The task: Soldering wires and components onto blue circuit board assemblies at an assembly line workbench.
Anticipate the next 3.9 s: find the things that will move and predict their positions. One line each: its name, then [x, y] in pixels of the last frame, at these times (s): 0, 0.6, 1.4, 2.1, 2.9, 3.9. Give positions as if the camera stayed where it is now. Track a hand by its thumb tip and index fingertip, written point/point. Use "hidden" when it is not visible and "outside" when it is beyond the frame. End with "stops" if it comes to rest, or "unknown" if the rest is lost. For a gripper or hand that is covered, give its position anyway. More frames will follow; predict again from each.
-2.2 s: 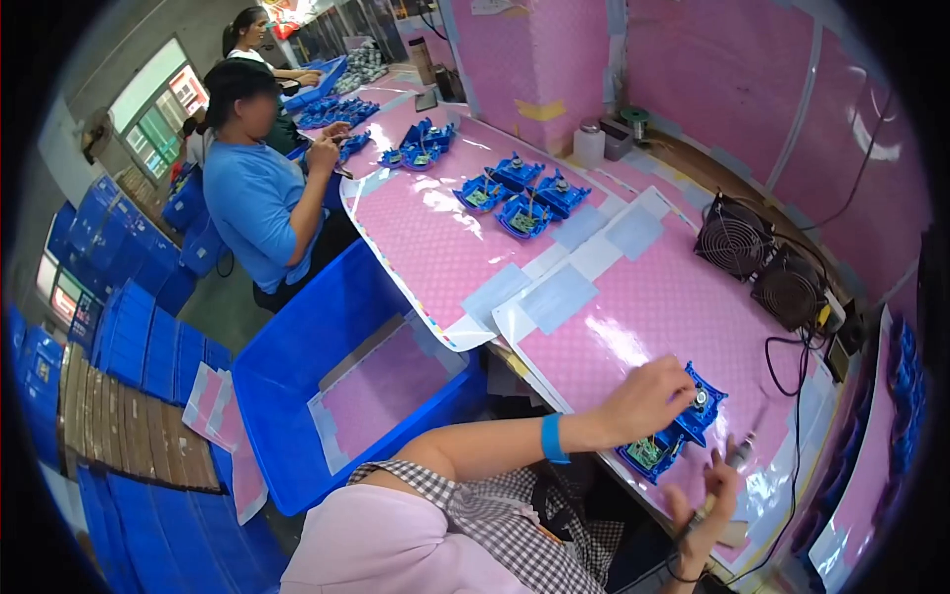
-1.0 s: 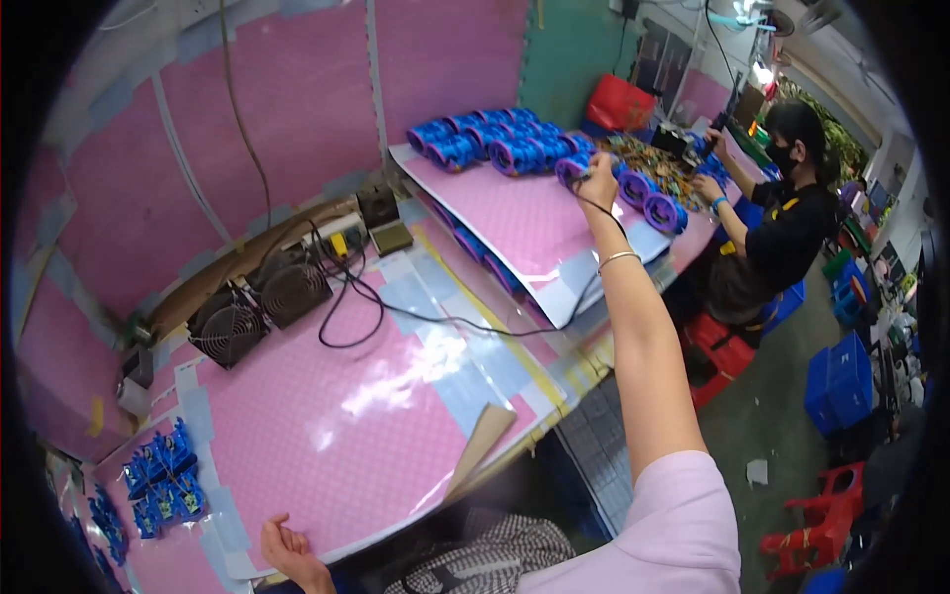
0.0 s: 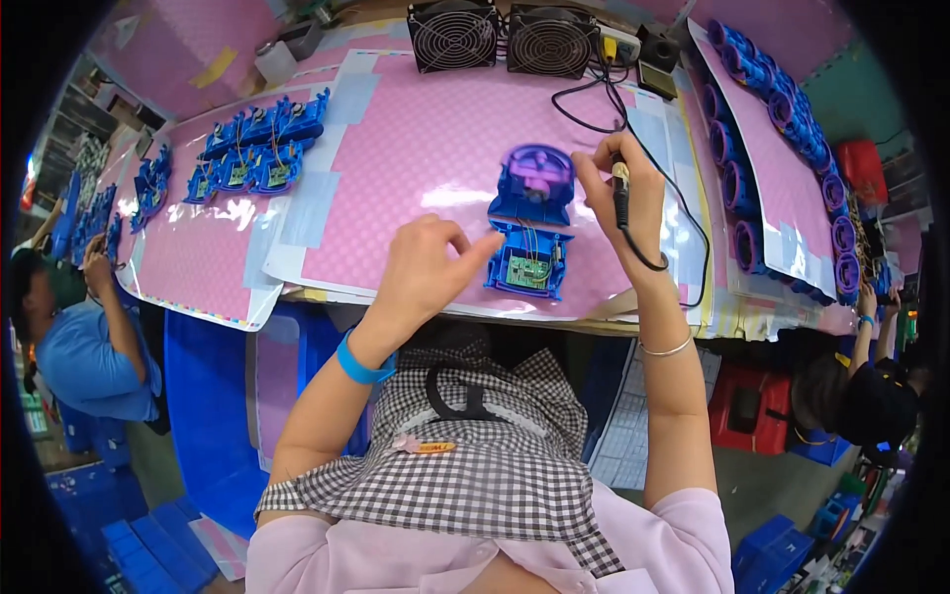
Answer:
soldering iron: [620, 186] [552, 218] [600, 259] [622, 251] stops
blue housing half with circuit board: [527, 264] [475, 271] [496, 273] stops
blue housing half with speaker: [534, 184] [500, 191] [514, 193] stops
left hand: [484, 243]/[457, 250] [455, 275]/[430, 286] [481, 210]/[488, 201] [490, 212]/[498, 205] [508, 207]/[512, 193] [509, 215]/[509, 205]
right hand: [579, 159]/[600, 160] [542, 236]/[550, 234] [587, 245]/[576, 230] [610, 238]/[598, 226] stops

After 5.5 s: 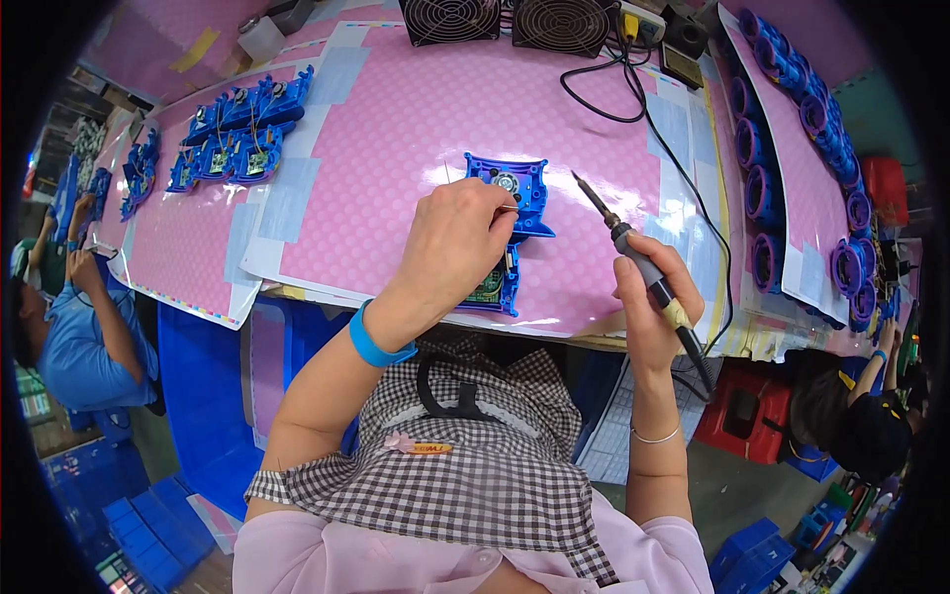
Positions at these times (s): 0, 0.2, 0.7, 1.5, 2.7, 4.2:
soldering iron: [641, 264] [639, 274] [604, 266] [659, 251] [310, 123] [635, 197]
thin solder wire: [503, 208] [502, 203] [480, 206] [483, 202] hidden hidden
blue housing half with circuit board: [487, 279] [487, 279] [487, 279] [487, 279] [286, 150] [238, 165]
blue housing half with speaker: [509, 189] [509, 189] [509, 189] [509, 189] [296, 89] [257, 112]
left hand: [507, 214]/[503, 212] [500, 204]/[496, 195] [484, 210]/[482, 198] [487, 209]/[488, 197] [279, 251]/[297, 258] [452, 246]/[435, 254]
right hand: [625, 260]/[629, 236] [619, 265]/[624, 243] [580, 249]/[580, 229] [646, 260]/[645, 233] [314, 168]/[305, 129] [595, 185]/[618, 168]

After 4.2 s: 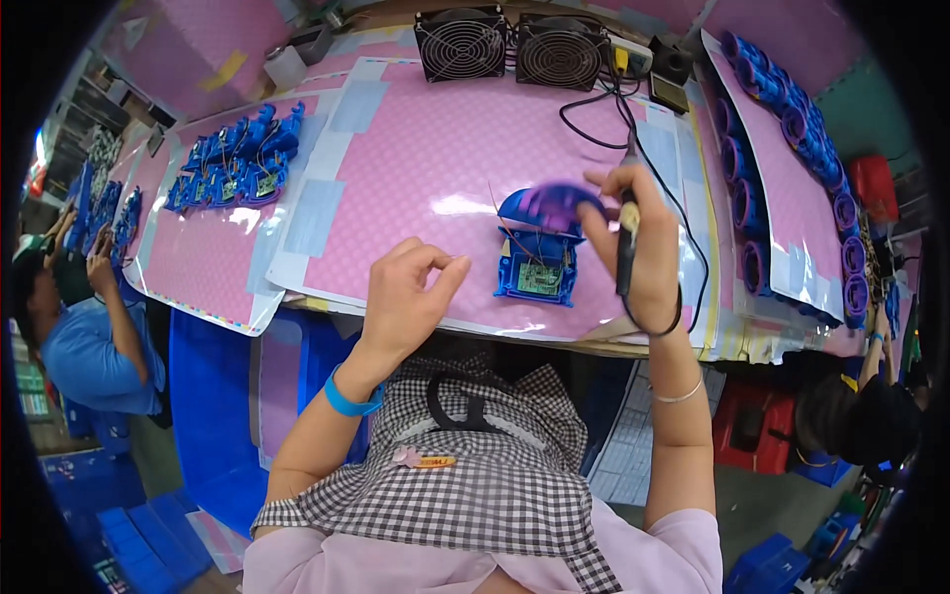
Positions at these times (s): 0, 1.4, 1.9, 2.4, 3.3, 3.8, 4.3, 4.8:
soldering iron: [628, 215] [611, 287] [603, 281] [623, 280] [617, 277] [619, 279] [617, 281] [636, 288]
blue housing half with speaker: [552, 208] [517, 212] stops
left hand: [467, 263]/[451, 271] [477, 227]/[484, 218] [479, 226]/[486, 216] [496, 231]/[504, 218] [503, 217]/[496, 205] [513, 234]/[514, 223] stops
right hand: [593, 207]/[612, 190] [593, 275]/[587, 256] [584, 270]/[580, 253] [605, 267]/[601, 252] [603, 269]/[599, 252] [603, 268]/[600, 253] [603, 271]/[598, 254] [620, 275]/[615, 260]

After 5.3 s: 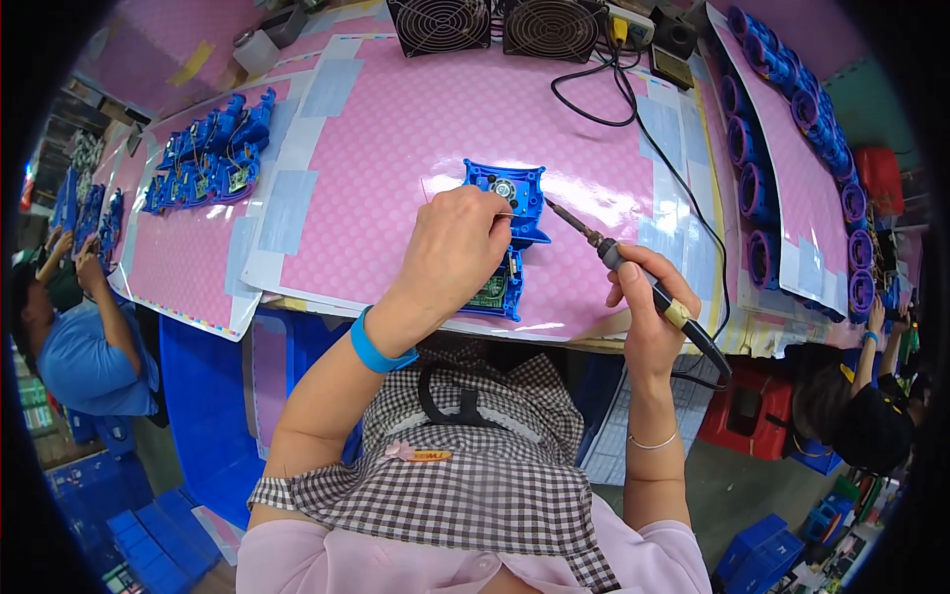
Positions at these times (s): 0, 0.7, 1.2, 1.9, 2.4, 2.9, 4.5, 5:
soldering iron: [641, 281] [602, 272] [609, 270] [541, 262] [318, 207] [759, 272] [610, 218] [644, 285]
thin solder wire: [503, 215] [478, 212] [481, 212] hidden hidden hidden hidden [386, 284]
blue housing half with circuit board: [488, 285] [488, 285] [488, 285] [476, 283] [265, 168] [279, 164] stops
blue housing half with speaker: [505, 195] [505, 195] [505, 195] [498, 199] [287, 117] [301, 105] stops
blue housing half with speaker: hidden hidden hidden hidden hidden hidden [566, 164] [526, 193]
left hand: [501, 222]/[501, 210] [480, 216]/[481, 203] [482, 216]/[483, 203] [431, 204]/[433, 200] [272, 224]/[287, 209] [277, 209]/[293, 198] [473, 285]/[445, 289] [400, 193]/[410, 190]
right hand: [625, 268]/[619, 248] [577, 263]/[575, 246] [587, 259]/[582, 239] [500, 321]/[526, 279] [300, 204]/[315, 175] [736, 228]/[758, 243] [586, 213]/[599, 210] [633, 276]/[628, 248]

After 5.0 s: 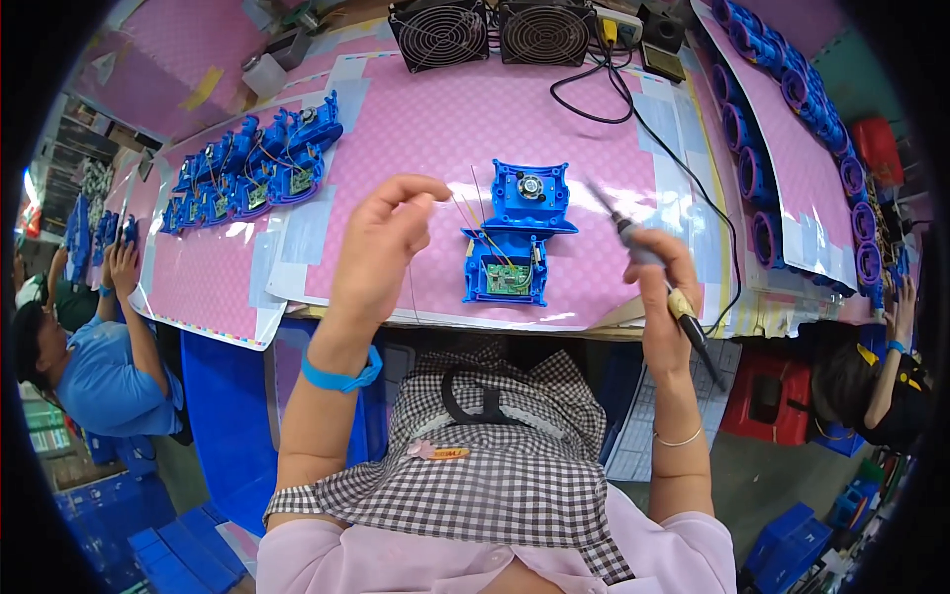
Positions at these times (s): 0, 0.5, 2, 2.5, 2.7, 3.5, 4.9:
soldering iron: [655, 270] [626, 260] [643, 257] [644, 257] [643, 258] [652, 261] [650, 263]
thin solder wire: [411, 282] [489, 213] hidden hidden hidden [535, 210] [464, 221]
left hand: [420, 197]/[429, 194] [494, 210]/[500, 198] [537, 206]/[538, 194] [495, 197]/[486, 188] [530, 198]/[527, 189] [538, 217]/[536, 208] [475, 208]/[467, 206]
right hand: [642, 262]/[636, 237] [605, 250]/[603, 228] [624, 246]/[620, 230] [626, 248]/[620, 230] stops

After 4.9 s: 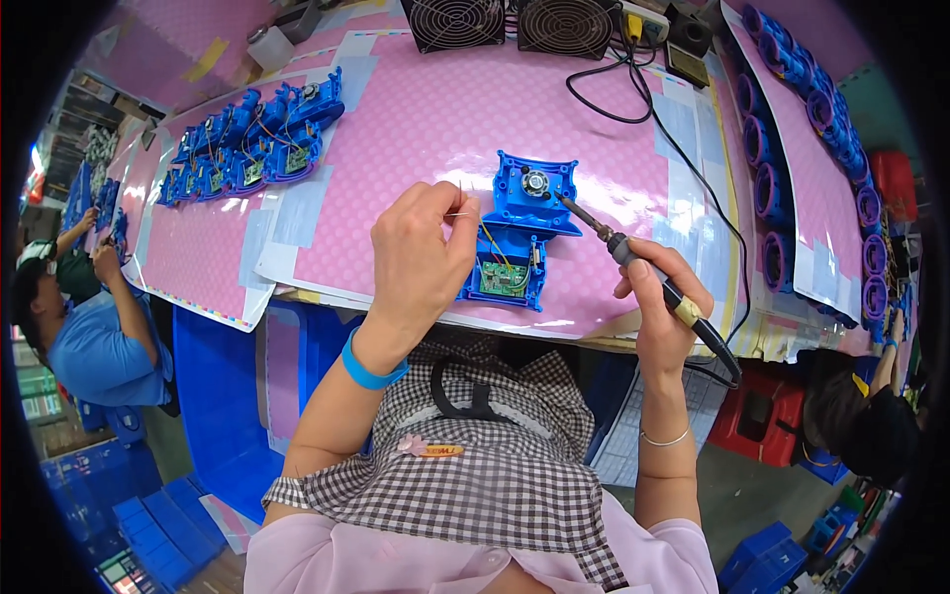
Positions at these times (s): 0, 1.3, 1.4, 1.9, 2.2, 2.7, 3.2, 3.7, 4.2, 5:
soldering iron: [653, 276] [729, 276] [734, 280] [875, 186] [829, 144] [848, 162] [714, 261] [642, 195] [637, 181] [571, 250]
thin solder wire: [460, 215] [519, 195] [520, 196] [503, 247] [432, 239] [355, 232] hidden hidden hidden hidden
blue housing half with circuit board: [505, 270] [505, 270] [505, 270] [505, 270] [474, 227] [327, 165] [288, 172] [243, 182] stops
blue housing half with speaker: [536, 189] [536, 189] [536, 189] [536, 189] [523, 185] [355, 101] [308, 112] [258, 127] stops
blue housing half with circuit board: hidden hidden hidden [844, 134] [840, 135] [837, 135] [633, 189] [559, 217] [513, 280] [497, 284]
blue housing half with speaker: hidden hidden hidden [851, 127] [847, 127] [843, 127] [657, 174] [583, 190] [569, 188] [516, 200]
left hand: [472, 202]/[465, 199] [523, 202]/[517, 192] [522, 203]/[517, 193] [533, 242]/[508, 218] [511, 239]/[502, 225] [359, 132]/[353, 136] [260, 120]/[261, 127] [516, 202]/[490, 206] [473, 278]/[447, 281] [475, 282]/[442, 298]
right hand: [635, 263]/[631, 242] [720, 268]/[720, 237] [729, 272]/[729, 242] [866, 142]/[870, 145] [828, 125]/[847, 126] [841, 146]/[853, 146] [667, 221]/[693, 191] [599, 198]/[615, 161] [589, 160]/[619, 146] [561, 249]/[557, 242]

